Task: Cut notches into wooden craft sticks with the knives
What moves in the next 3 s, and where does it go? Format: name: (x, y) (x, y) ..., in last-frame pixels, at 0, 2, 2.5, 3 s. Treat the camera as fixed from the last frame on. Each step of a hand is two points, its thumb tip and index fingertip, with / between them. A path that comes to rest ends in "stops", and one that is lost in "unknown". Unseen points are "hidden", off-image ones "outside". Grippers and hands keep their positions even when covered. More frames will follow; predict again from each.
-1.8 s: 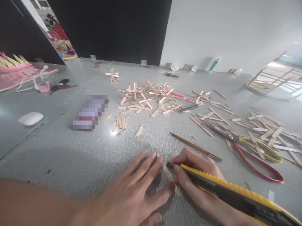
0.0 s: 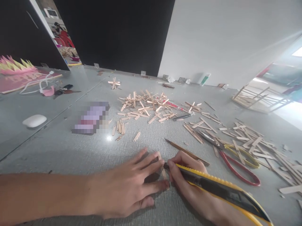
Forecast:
left hand: (155, 204)/(172, 185) (159, 209)/(173, 176) (156, 200)/(170, 176) (154, 195)/(170, 176)

